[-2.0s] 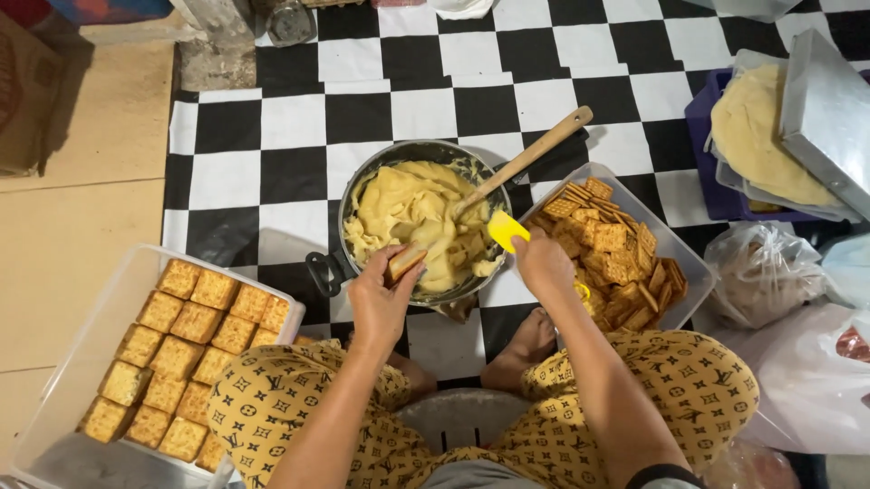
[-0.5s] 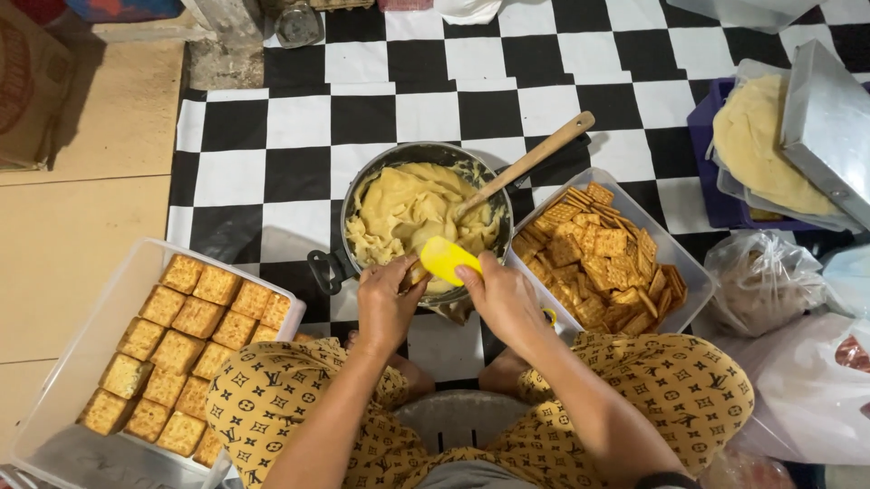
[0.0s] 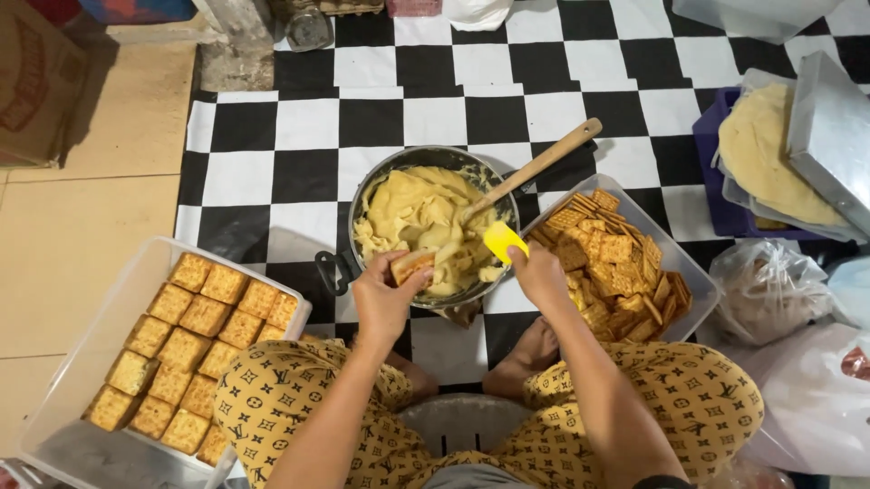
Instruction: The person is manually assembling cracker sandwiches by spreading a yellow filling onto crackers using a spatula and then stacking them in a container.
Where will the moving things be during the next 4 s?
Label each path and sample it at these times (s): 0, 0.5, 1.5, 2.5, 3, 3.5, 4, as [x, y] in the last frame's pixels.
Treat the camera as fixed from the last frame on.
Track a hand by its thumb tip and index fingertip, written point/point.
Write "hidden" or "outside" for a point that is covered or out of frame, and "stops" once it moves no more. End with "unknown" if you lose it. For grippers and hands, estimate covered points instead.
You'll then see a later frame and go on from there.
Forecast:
yellow spatula: [511, 247] [449, 274] [532, 264] [499, 244] [541, 242] [537, 235] [481, 257]
left hand: [430, 270]/[404, 252] [428, 283]/[414, 261] [435, 281]/[404, 255] [436, 273]/[421, 255] [409, 255]/[397, 242] [420, 282]/[414, 255] [431, 275]/[422, 251]
right hand: [510, 248]/[526, 254] [450, 275]/[471, 286] [530, 262]/[547, 272] [503, 245]/[515, 256] [541, 240]/[561, 247] [539, 236]/[555, 240] [482, 261]/[498, 275]

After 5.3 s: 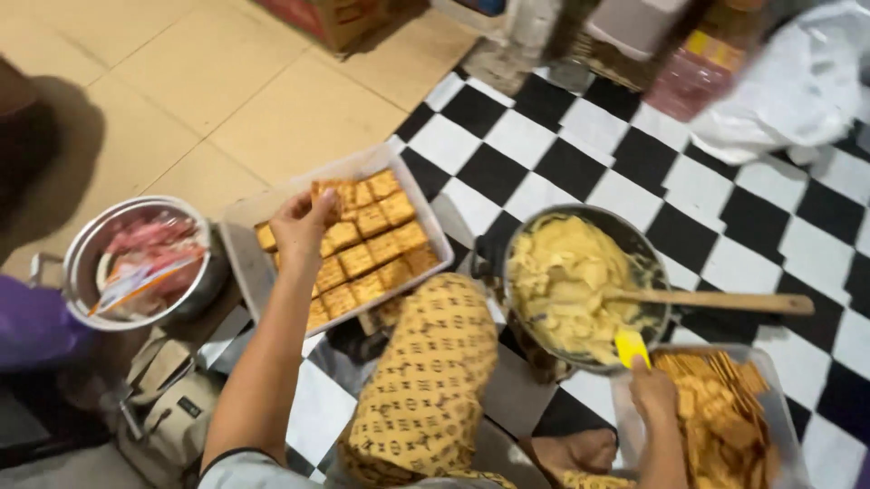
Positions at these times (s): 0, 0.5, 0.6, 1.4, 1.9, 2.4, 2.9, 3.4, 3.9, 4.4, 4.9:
yellow spatula: [633, 352] [651, 339] [646, 336] [638, 333] [643, 341] [671, 354] outside outside [708, 342] [630, 350] [632, 326]
filled cracker sandwich: [333, 198] [288, 265] [290, 264] [292, 266] [291, 275] stops
square cracker: hidden hidden hidden hidden hidden hidden hidden hidden [593, 364] [564, 295] [556, 281]
left hand: [325, 194]/[324, 193] [288, 250]/[293, 257] [296, 249]/[299, 258] [303, 246]/[287, 256] [354, 258]/[317, 208] [363, 242]/[323, 194] [665, 386]/[681, 385] [722, 434]/[736, 404] [597, 358]/[586, 347] [556, 297]/[555, 282] [544, 285]/[545, 273]
right hand: [640, 359]/[634, 390] [657, 349]/[651, 374] [651, 345]/[655, 369] [642, 339]/[644, 366] [647, 347]/[652, 371] [669, 365]/[669, 385] outside/[857, 374] outside [719, 364]/[719, 367] [633, 348]/[637, 359] [642, 331]/[642, 340]

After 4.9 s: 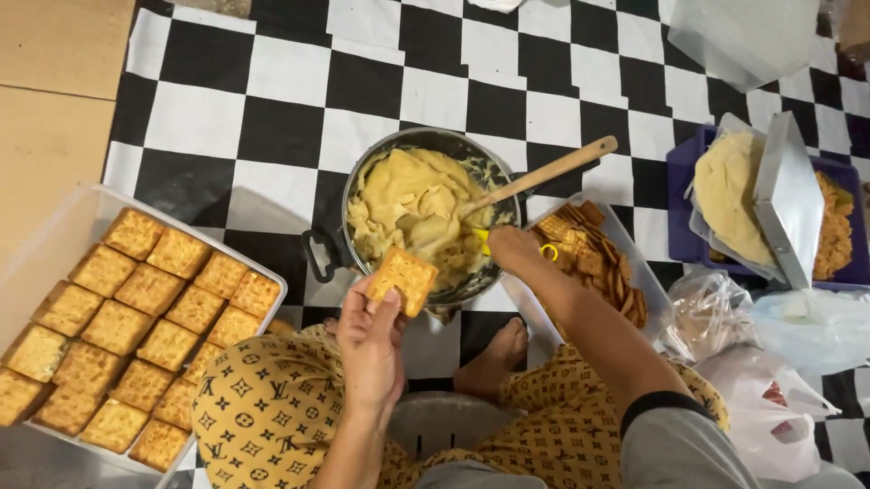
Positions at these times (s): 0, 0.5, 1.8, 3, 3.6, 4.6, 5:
yellow spatula: [489, 242] [480, 256] [411, 270] [514, 400] [416, 268] [385, 258] [449, 323]
square cracker: [402, 281] [410, 277] [341, 297] [424, 337] [327, 303] [314, 290] [379, 301]
left hand: [391, 296]/[386, 275] [396, 289]/[393, 269] [322, 303]/[324, 287] [393, 329]/[412, 310] [283, 315]/[304, 284] [274, 304]/[290, 275] [345, 308]/[358, 278]
right hand: [499, 243]/[502, 250] [482, 261]/[488, 267] [393, 247]/[393, 255] [525, 355]/[516, 342] [437, 267]/[433, 248] [394, 246]/[390, 254] [444, 301]/[443, 295]

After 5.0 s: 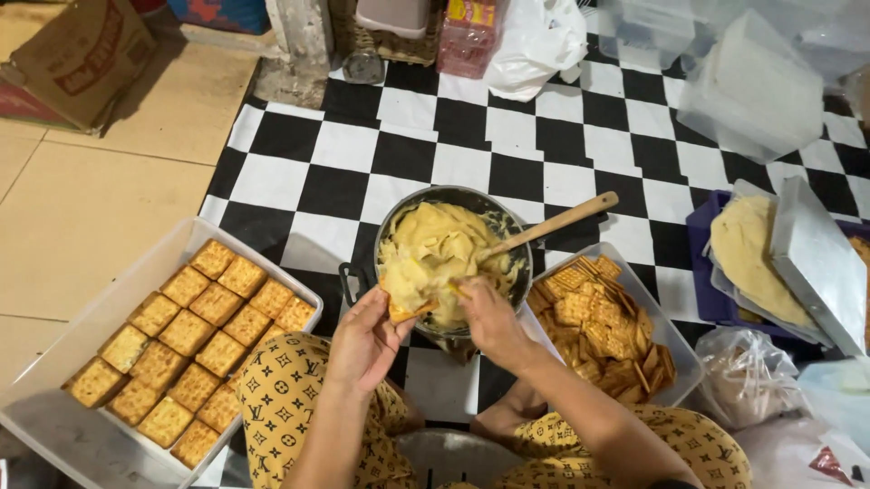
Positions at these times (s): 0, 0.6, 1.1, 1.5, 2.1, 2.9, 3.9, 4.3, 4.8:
yellow spatula: [454, 289] [483, 311] [488, 291] [472, 310] [476, 308] [495, 297] stops
square cracker: [406, 296] [419, 303] [441, 317] [429, 312] [408, 297] [430, 292] [471, 319] [480, 325] [479, 331]
square cracker: hidden hidden hidden hidden hidden hidden [481, 312] [485, 328] [482, 333]
left hand: [379, 296]/[392, 278] [389, 303]/[403, 283] [405, 313]/[420, 295] [403, 316]/[416, 294] [386, 306]/[400, 281] [400, 292]/[415, 275] [472, 324]/[453, 300] [496, 339]/[469, 304] [487, 346]/[466, 312]
right hand: [459, 297]/[459, 294] [503, 315]/[494, 303] [504, 290]/[501, 287] [496, 320]/[485, 312] [486, 325]/[479, 325] [595, 309]/[599, 296] [494, 323]/[516, 304] [488, 347]/[493, 306] [485, 353]/[493, 318]

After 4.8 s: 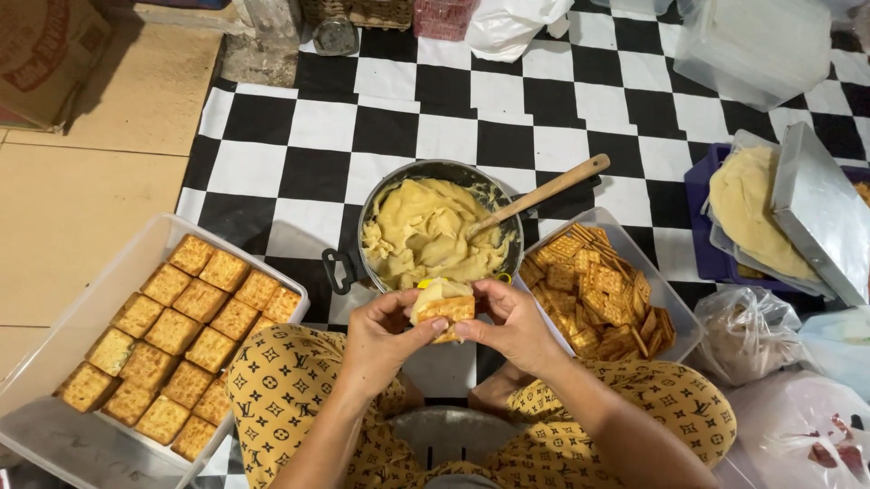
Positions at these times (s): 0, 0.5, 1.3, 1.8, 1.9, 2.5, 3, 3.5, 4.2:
yellow spatula: [430, 283] [430, 283] [461, 282] [449, 286] [444, 272] [482, 278] [477, 283] [484, 282] [489, 276]
square cracker: [442, 312] [446, 313] [407, 291] [402, 294] [400, 286] [435, 279] [435, 283] [438, 288] [446, 285]
square cracker: [444, 315] [450, 316] [411, 289] [409, 293] [410, 291] hidden hidden hidden [440, 280]
left hand: [449, 328]/[429, 294] [451, 325]/[434, 297] [429, 295]/[410, 287] [420, 300]/[399, 291] [421, 296]/[398, 278] [433, 292]/[426, 263] [441, 293]/[438, 268] [441, 300]/[440, 273] [447, 292]/[442, 272]
right hand: [449, 336]/[457, 297] [451, 333]/[457, 299] [476, 273]/[474, 259] [452, 287]/[453, 275] [460, 287]/[462, 273] [485, 288]/[496, 288] [481, 290]/[497, 295] [491, 286]/[506, 297] [494, 284]/[504, 292]

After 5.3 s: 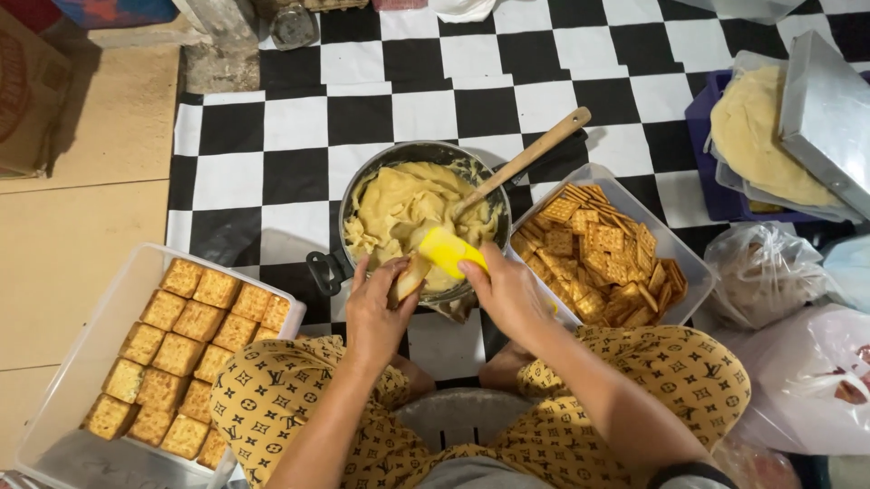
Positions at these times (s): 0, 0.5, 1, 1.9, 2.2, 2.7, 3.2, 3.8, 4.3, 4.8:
yellow spatula: [459, 255] [499, 253] [461, 261] [501, 249] [535, 264] [447, 265] [470, 244] [518, 237] [461, 250] [529, 252]
square cracker: [409, 278] [384, 260] [400, 274] [393, 263] [395, 279] [399, 280] [411, 270] [408, 270] [409, 273] [397, 274]
square cracker: [402, 278] [385, 266] [396, 277] [388, 269] [393, 276] [393, 281] [405, 273] [404, 272] [405, 274] [394, 272]
left hand: [421, 284]/[405, 264] [401, 264]/[373, 252] [418, 280]/[399, 265] [408, 271]/[390, 260] [420, 286]/[380, 252] [422, 288]/[403, 267] [426, 276]/[409, 260] [425, 270]/[409, 260] [429, 273]/[413, 260] [421, 278]/[386, 255]
right hand: [460, 265]/[477, 267] [504, 258]/[518, 266] [462, 267]/[482, 268] [504, 252]/[518, 260] [533, 265]/[551, 272] [449, 270]/[469, 276] [469, 252]/[488, 257] [520, 243]/[534, 244] [460, 257]/[477, 264] [531, 256]/[545, 264]

